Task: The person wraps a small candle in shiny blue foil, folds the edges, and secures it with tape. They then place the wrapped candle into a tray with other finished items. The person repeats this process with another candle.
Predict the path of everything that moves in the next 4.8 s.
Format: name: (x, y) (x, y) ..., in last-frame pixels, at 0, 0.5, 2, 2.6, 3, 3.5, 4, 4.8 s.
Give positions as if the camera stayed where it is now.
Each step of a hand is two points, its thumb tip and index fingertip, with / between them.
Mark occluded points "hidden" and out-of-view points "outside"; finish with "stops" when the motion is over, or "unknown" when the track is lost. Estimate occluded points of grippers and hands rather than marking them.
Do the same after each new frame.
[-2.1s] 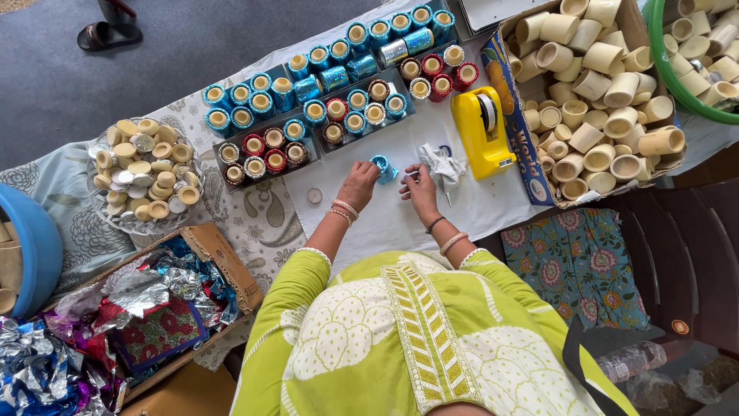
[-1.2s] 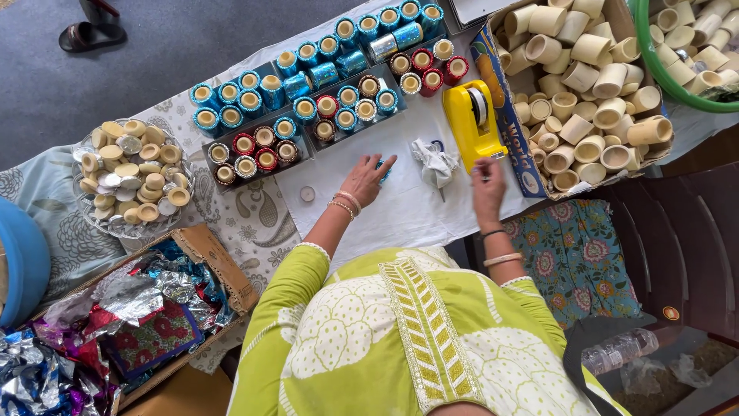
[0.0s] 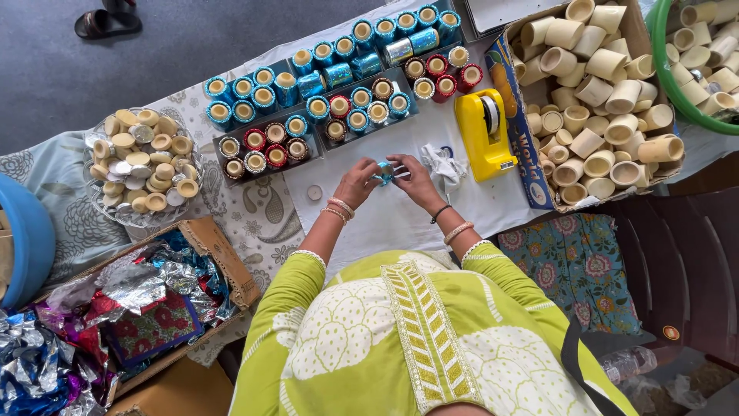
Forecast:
left hand: (381, 183)/(378, 171) (381, 175)/(381, 172) (379, 182)/(378, 177) (378, 181)/(376, 175) (378, 180)/(376, 174) (375, 184)/(378, 171) (367, 199)/(382, 184) (362, 195)/(382, 181)
right hand: (393, 180)/(387, 157) (391, 180)/(385, 159) (388, 185)/(380, 165) (389, 182)/(386, 177) (387, 176)/(384, 170) (384, 178)/(383, 167) (385, 174)/(381, 158) (517, 163)/(518, 160)

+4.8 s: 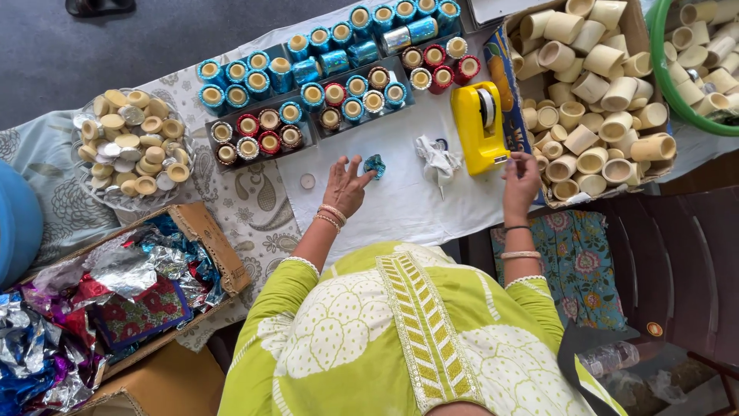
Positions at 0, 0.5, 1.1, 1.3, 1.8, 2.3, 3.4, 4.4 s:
piece of clear tape: hidden hidden hidden (493, 138) (495, 156) (495, 168) (374, 176) (371, 179)
right hand: (511, 158)/(512, 154) (501, 155)/(503, 149) (493, 156)/(498, 153) (498, 148)/(500, 146) (498, 157)/(505, 158) (495, 167)/(494, 166) (377, 177)/(378, 175) (375, 183)/(377, 177)

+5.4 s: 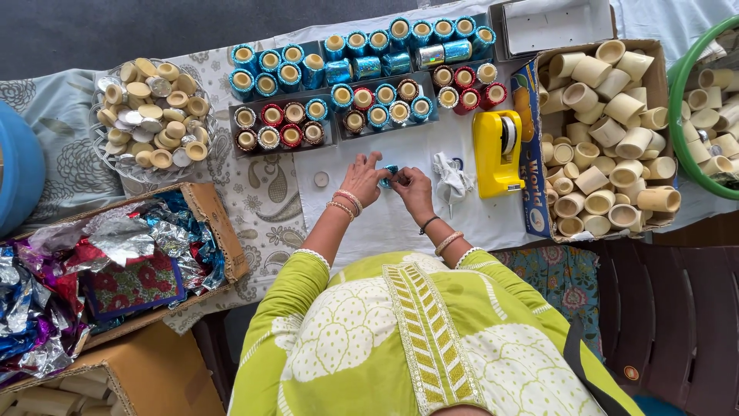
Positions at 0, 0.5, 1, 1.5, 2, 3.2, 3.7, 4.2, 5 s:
left hand: (372, 188)/(387, 179) (383, 186)/(387, 160) (389, 181)/(386, 162) (388, 176)/(389, 164) (385, 173)/(389, 157) (383, 178)/(383, 174) (385, 177)/(379, 171) (384, 180)/(387, 175) (378, 187)/(388, 176)
right hand: (391, 183)/(396, 179) (393, 179)/(398, 163) (395, 176)/(400, 165) (398, 173)/(399, 160) (395, 176)/(395, 160) (395, 173)/(393, 159) (395, 171)/(390, 158) (394, 169)/(391, 157) (392, 171)/(389, 167)

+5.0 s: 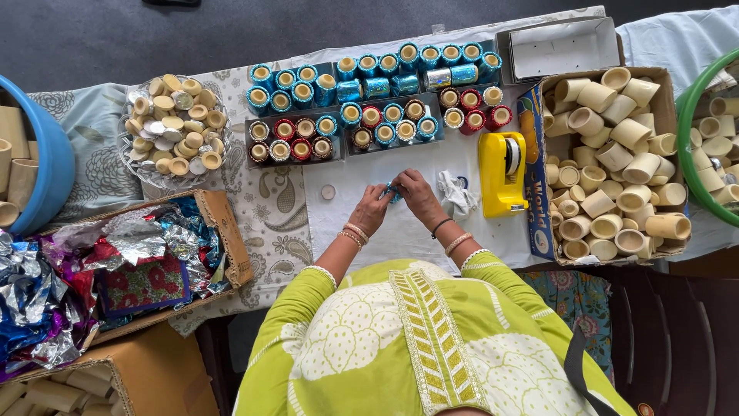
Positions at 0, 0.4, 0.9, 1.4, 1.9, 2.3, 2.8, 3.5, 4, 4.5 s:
left hand: (384, 202)/(394, 192) (382, 203)/(394, 192) (379, 205)/(392, 195) (377, 207)/(390, 193) (387, 192)/(395, 177) (387, 194)/(386, 177) (384, 192)/(392, 184) stops

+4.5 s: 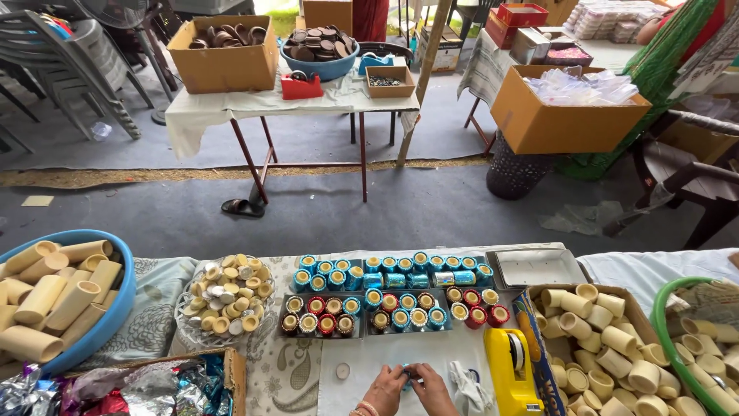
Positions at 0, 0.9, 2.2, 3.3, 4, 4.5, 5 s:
left hand: (395, 388)/(405, 380) (396, 384)/(406, 375) (395, 383)/(405, 375) (394, 385)/(408, 369) (405, 368)/(404, 353) (401, 381)/(409, 370) (399, 381)/(405, 372)
right hand: (412, 381)/(407, 366) (411, 377)/(410, 356) (410, 375)/(408, 357) (421, 365)/(417, 356) (416, 367)/(415, 351) (415, 368)/(412, 360) (415, 365)/(414, 361)

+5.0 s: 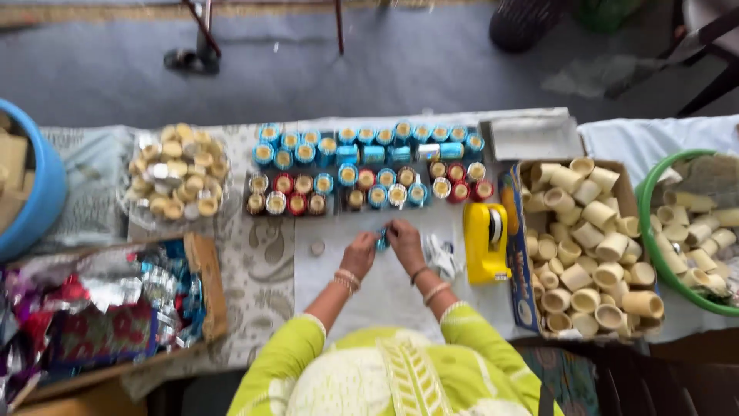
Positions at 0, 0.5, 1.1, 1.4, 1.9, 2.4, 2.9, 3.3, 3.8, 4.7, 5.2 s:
left hand: (370, 249)/(376, 241) (371, 250)/(380, 237) (372, 259)/(379, 239) (366, 250)/(378, 233) (365, 247)/(379, 238) (367, 243)/(381, 236) (371, 243)/(381, 231) (374, 244)/(380, 226) (369, 245)/(377, 237) (353, 250)/(365, 237) (362, 256)/(376, 240)
right hand: (386, 235)/(385, 231) (384, 232)/(382, 229) (384, 241)/(383, 237) (386, 251)/(378, 241) (386, 256)/(376, 243) (387, 256)/(378, 243) (390, 240)/(390, 226) (390, 234)/(389, 225) (384, 233)/(386, 231) (373, 230)/(372, 227) (381, 231)/(384, 229)

